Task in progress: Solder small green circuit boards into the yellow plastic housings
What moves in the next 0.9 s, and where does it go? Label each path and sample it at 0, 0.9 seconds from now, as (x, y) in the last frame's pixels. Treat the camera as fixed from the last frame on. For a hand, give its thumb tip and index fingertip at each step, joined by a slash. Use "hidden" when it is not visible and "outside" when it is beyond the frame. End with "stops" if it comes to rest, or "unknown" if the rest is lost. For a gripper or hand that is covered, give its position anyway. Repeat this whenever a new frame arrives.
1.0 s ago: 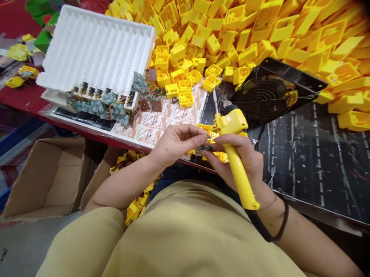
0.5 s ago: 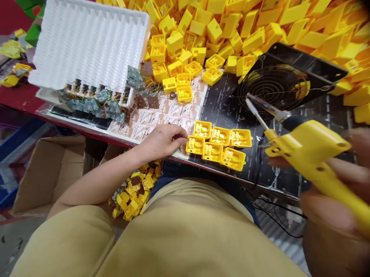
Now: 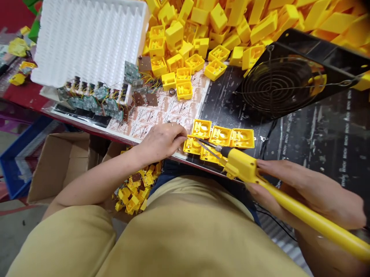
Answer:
yellow soldering gun: (260, 185) (268, 179)
right hand: (248, 180)/(259, 157) (254, 180)/(260, 180)

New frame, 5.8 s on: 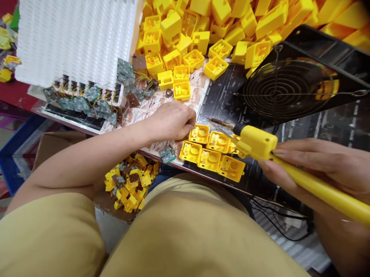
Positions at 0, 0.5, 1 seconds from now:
yellow soldering gun: (273, 158) (270, 141) (268, 123)
left hand: (185, 126)/(187, 130) (178, 109)/(177, 112) (165, 134)/(166, 135)

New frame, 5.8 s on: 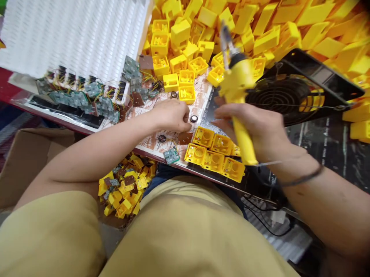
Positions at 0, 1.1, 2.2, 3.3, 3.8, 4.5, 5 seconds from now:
yellow soldering gun: hidden (214, 91) (268, 147) (251, 152) (256, 147) (276, 152) (261, 153)
left hand: (187, 127)/(181, 126) (188, 122)/(191, 124) (186, 124)/(190, 125) (187, 125)/(189, 127) (187, 125)/(189, 127) (203, 145)/(201, 124) (208, 154)/(214, 127)

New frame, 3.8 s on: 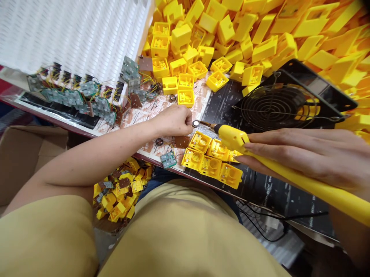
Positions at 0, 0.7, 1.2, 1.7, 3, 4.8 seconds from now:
yellow soldering gun: (254, 155) (272, 159) (258, 159) (280, 175) (294, 121) (283, 225)
left hand: (184, 129)/(187, 130) (200, 150)/(199, 129) (205, 159)/(212, 131) (158, 98)/(156, 100) (229, 97)/(222, 102) (192, 159)/(188, 160)
right hand: (247, 163)/(242, 153) (237, 192)/(247, 168) (224, 180)/(231, 169) (244, 175)/(238, 169) (235, 141)/(259, 128) (273, 229)/(286, 222)

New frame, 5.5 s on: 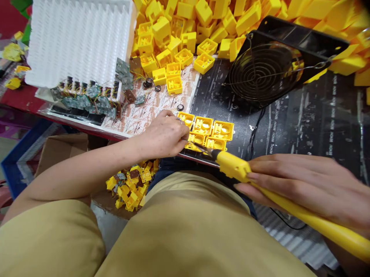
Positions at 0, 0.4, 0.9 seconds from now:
yellow soldering gun: (251, 180) (266, 172) (264, 167)
left hand: (183, 139)/(180, 143) (181, 138)/(178, 143) (181, 132)/(181, 136)
right hand: (244, 185)/(256, 185) (261, 180)/(263, 170) (253, 173)/(258, 148)

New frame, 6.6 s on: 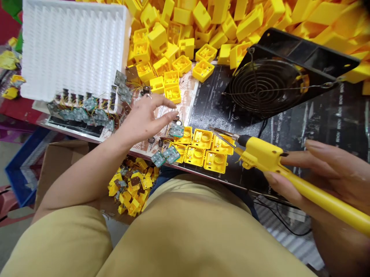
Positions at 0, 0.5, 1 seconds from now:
left hand: (178, 114)/(176, 108) (192, 130)/(193, 137) (194, 129)/(193, 134)

